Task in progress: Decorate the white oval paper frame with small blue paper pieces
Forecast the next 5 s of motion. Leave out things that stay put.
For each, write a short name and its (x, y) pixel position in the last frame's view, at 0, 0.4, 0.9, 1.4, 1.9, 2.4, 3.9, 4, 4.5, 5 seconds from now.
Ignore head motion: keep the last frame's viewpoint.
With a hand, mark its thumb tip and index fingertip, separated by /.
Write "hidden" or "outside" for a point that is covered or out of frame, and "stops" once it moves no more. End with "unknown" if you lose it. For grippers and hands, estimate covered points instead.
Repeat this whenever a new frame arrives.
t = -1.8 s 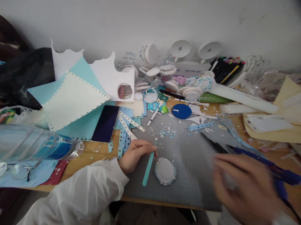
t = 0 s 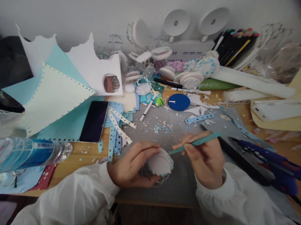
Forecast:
teal tweezers: (196, 143) (194, 143) (196, 147) (192, 144) (189, 143) (190, 134) (180, 141) (183, 139) (179, 145) (178, 145)
white oval paper frame: (159, 165) (159, 164) (158, 163) (159, 164) (160, 165) (160, 167) (161, 174) stops
small blue paper piece: hidden hidden hidden hidden hidden hidden hidden (166, 134) (152, 144) (151, 147)
left hand: (158, 177)/(162, 150) (158, 176)/(162, 151) (157, 176)/(160, 150) (157, 175)/(161, 152) (157, 176)/(162, 154) (158, 181)/(162, 154) (164, 197)/(166, 161) (163, 200)/(167, 160) (150, 150)/(152, 147) (149, 148)/(151, 151)
right hand: (186, 144)/(188, 145) (185, 144)/(186, 146) (185, 147)/(187, 146) (183, 146)/(185, 147) (181, 144)/(181, 144) (188, 133)/(187, 133) (169, 137)/(170, 139) (170, 136)/(173, 138) (172, 146)/(180, 147) (172, 147)/(180, 145)

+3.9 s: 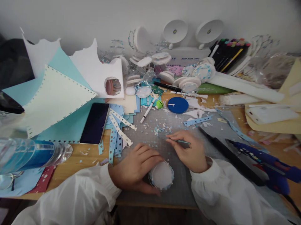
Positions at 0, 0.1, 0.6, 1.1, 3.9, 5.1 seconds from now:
teal tweezers: (180, 142) (182, 140) (179, 146) (178, 146) (139, 168) (141, 173)
blue hot glue gun: (268, 160) (268, 160) (268, 160) (268, 160) hidden (189, 139)
small blue paper piece: hidden (166, 136) (153, 145) (152, 148) (148, 140) (151, 147)
left hand: (165, 197)/(167, 161) (164, 200)/(168, 161) (151, 151)/(153, 148) (150, 149)/(152, 152) (149, 148)/(140, 156) (151, 157)/(138, 163)
right hand: (169, 139)/(171, 141) (170, 138)/(173, 139) (172, 147)/(181, 147) (172, 148)/(180, 146) unknown

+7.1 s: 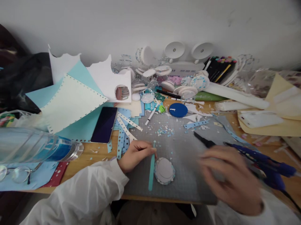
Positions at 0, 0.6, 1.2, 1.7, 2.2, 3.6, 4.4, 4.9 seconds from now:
teal tweezers: (152, 169) (162, 163) (199, 132) (194, 140) (192, 140) (193, 143) (193, 138) (194, 138)
white oval paper frame: (165, 171) (165, 171) (165, 165) stops
small blue paper piece: (155, 142) (155, 138) (177, 141) (174, 148) (172, 148) (169, 151) hidden hidden
left hand: (157, 150)/(156, 160) (154, 142)/(153, 155) (163, 177)/(167, 153) (164, 172)/(168, 148) stops
right hand: (219, 167)/(217, 168) (163, 153)/(157, 154) (190, 135)/(192, 134) (184, 144)/(186, 144) (182, 145)/(183, 144) (181, 149)/(183, 146) (185, 142)/(186, 141) (185, 142)/(187, 139)

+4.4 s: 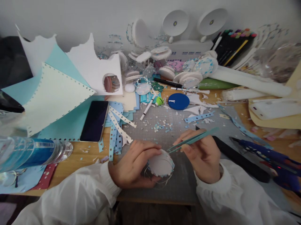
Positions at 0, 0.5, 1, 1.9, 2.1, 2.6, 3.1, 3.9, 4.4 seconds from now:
teal tweezers: (194, 139) (195, 140) (185, 133) (183, 129) (182, 130) (185, 128) (179, 132) (173, 135) (175, 133)
white oval paper frame: (160, 166) (160, 165) (157, 161) (159, 169) stops
small blue paper piece: hidden hidden hidden hidden hidden (167, 128) (157, 137) (153, 139) (155, 138)
left hand: (158, 175)/(163, 152) (159, 178)/(163, 151) (155, 175)/(157, 148) (159, 189)/(165, 156) (161, 194)/(167, 161) (161, 209)/(166, 156) (155, 144)/(154, 136) (153, 142)/(152, 145) (153, 143)/(154, 144)
right hand: (183, 144)/(185, 144) (184, 144)/(187, 141) (173, 131)/(177, 132) (173, 128)/(176, 130) (172, 129)/(176, 130) (172, 128)/(176, 129) (171, 133)/(177, 134) (168, 136)/(174, 135) (171, 133)/(176, 134)

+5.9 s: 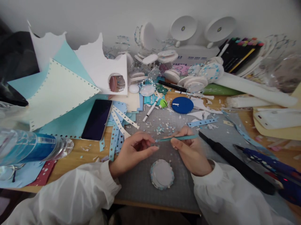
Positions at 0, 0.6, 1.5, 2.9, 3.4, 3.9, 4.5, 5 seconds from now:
teal tweezers: (177, 139) (177, 140) (184, 134) (140, 175) (141, 177) (145, 174) (145, 171) (146, 171)
blue hot glue gun: (273, 166) (273, 166) (273, 166) (273, 166) (279, 169) (235, 155) (193, 141) (191, 142)
small blue paper piece: (156, 141) (156, 143) (165, 134) (144, 141) (147, 144) (150, 146) stops
left hand: (158, 148)/(154, 144) (155, 145)/(156, 146) (156, 149)/(149, 148) (146, 153)/(138, 159) (148, 156)/(139, 161) (152, 158)/(138, 162) stops
right hand: (172, 139)/(179, 140) (171, 142)/(177, 140) (180, 133)/(188, 136) unknown

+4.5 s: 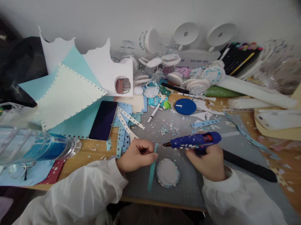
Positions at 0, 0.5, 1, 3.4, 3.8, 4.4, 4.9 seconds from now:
teal tweezers: (153, 169) (153, 169) (153, 169) (153, 170) (155, 169) (195, 153) (213, 132)
blue hot glue gun: (197, 141) (195, 142) (195, 142) (267, 166) stops
small blue paper piece: (157, 145) (158, 146) (157, 145) (157, 144) (155, 142) (173, 137) (184, 136)
left hand: (159, 155)/(145, 158) (159, 156)/(145, 158) (160, 156)/(145, 158) (159, 154)/(145, 157) (159, 151)/(148, 159) (159, 148)/(161, 152) (168, 183)/(169, 157)

